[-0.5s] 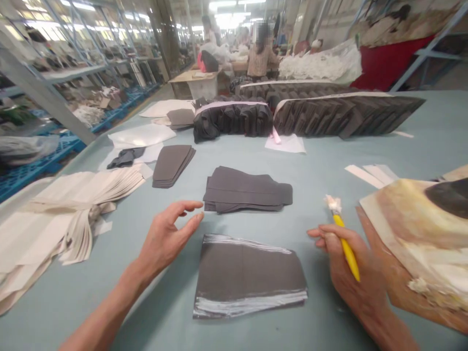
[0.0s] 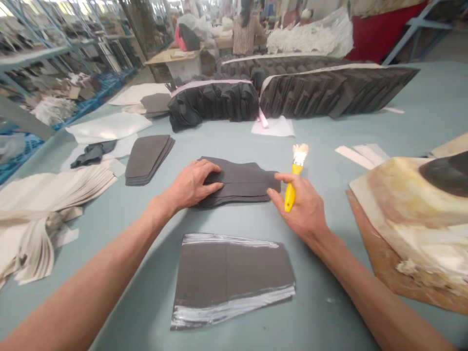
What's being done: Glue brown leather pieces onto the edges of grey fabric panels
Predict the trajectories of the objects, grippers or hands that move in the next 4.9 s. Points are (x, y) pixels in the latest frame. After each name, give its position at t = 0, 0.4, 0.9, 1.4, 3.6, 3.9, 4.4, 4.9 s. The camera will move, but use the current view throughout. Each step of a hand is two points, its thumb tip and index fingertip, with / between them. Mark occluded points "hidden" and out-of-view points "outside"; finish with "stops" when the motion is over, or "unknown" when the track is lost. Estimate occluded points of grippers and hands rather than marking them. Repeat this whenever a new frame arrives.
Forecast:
yellow-handled glue brush: (295, 178) (286, 179) (295, 177) (354, 258) (352, 267) (357, 277) (369, 339) outside
brown leather piece: (238, 177) (236, 178) (208, 149) (212, 278) (216, 263) (236, 224) (200, 252) (203, 222)
left hand: (222, 185)/(220, 175) (220, 175)/(220, 176) (199, 131)/(197, 142) (155, 306)/(180, 278) (188, 256)/(189, 265) (203, 219)/(238, 253) unknown
right hand: (271, 191)/(276, 181) (266, 190)/(271, 178) (267, 189)/(276, 177) (288, 257)/(327, 256) (312, 267)/(328, 265) (328, 275)/(330, 268) (348, 335)/(313, 293) unknown

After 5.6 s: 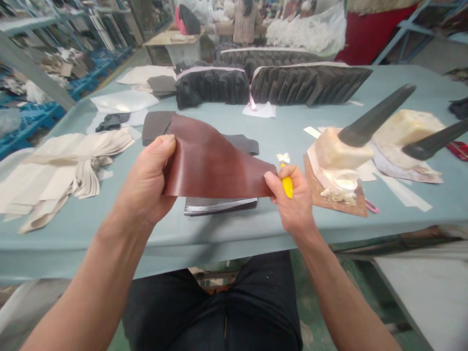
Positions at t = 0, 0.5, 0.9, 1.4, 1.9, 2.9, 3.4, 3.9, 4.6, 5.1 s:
yellow-handled glue brush: (286, 176) (271, 176) (274, 176) stops
brown leather piece: (214, 164) (218, 185) (221, 186) (221, 188) (221, 188) (221, 189) (222, 189) (229, 189) stops
right hand: (265, 174)/(280, 181) (253, 183)/(265, 185) (257, 184)/(267, 186) (257, 185)/(267, 186) (259, 186)/(267, 185) (260, 188)/(266, 185) (259, 187)/(266, 185) (260, 190)/(268, 187) stops

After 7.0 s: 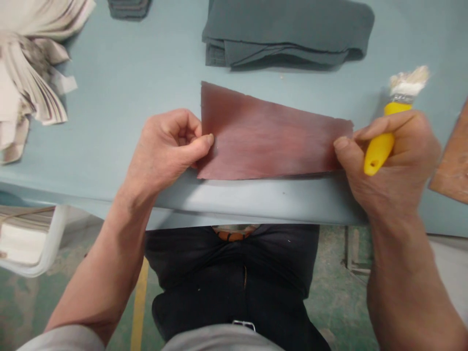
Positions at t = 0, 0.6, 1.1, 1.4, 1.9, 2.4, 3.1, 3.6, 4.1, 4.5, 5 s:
yellow-handled glue brush: (391, 123) (391, 125) (384, 130) (389, 124) (409, 122) (454, 120) (415, 84) (357, 84) (346, 122) (392, 55) (289, 92)
brown leather piece: (272, 137) (275, 137) (272, 144) (270, 141) (261, 143) (263, 142) (277, 141) (265, 142) (269, 140) (269, 140) (264, 140)
left hand: (213, 141)/(201, 146) (215, 143)/(201, 147) (214, 143)/(199, 144) (211, 140)/(198, 137) (210, 135)/(197, 134) (203, 124)/(192, 130) (257, 120)/(266, 107) (255, 125)/(257, 94) (258, 126)/(256, 91) (259, 127)/(257, 92) (253, 133)/(258, 94)
right hand: (337, 144)/(361, 138) (335, 146)/(359, 141) (332, 146)/(353, 143) (329, 145)/(351, 146) (339, 139)/(359, 138) (370, 137)/(388, 131) (341, 112)/(353, 101) (297, 115)/(306, 93) (298, 145)/(301, 131) (303, 100)/(317, 60) (244, 103)/(258, 85)

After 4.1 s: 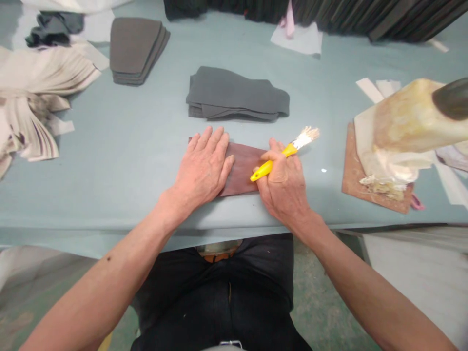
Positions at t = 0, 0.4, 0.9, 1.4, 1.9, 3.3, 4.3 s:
yellow-handled glue brush: (284, 155) (285, 129) (246, 140) (280, 149) (288, 151) (316, 169) (333, 145)
left hand: (230, 158)/(227, 135) (231, 159)/(228, 136) (228, 163)/(229, 137) (229, 157)/(226, 135) (220, 156)/(215, 134) unknown
right hand: (260, 170)/(260, 161) (252, 146)/(255, 126) (218, 146)/(227, 136) (252, 162)/(256, 148) (256, 163)/(264, 149) (286, 173)/(301, 170) (297, 150)/(313, 143)

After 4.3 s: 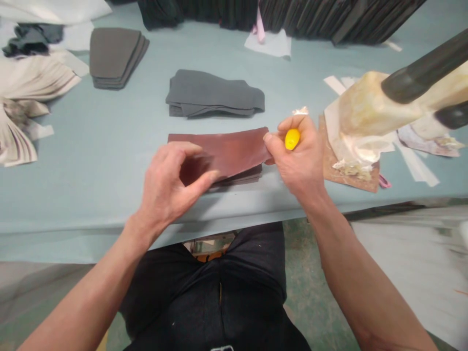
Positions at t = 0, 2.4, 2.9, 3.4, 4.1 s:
yellow-handled glue brush: (295, 131) hidden hidden hidden (221, 235)
brown leather piece: (223, 156) outside (89, 245) (160, 200) (134, 197)
grey fabric panel: hidden (52, 164) (85, 247) (152, 216) (120, 215)
left hand: (213, 171)/(203, 156) outside/(50, 169) (28, 208)/(81, 198) (119, 198)/(120, 191) (101, 199)/(121, 190)

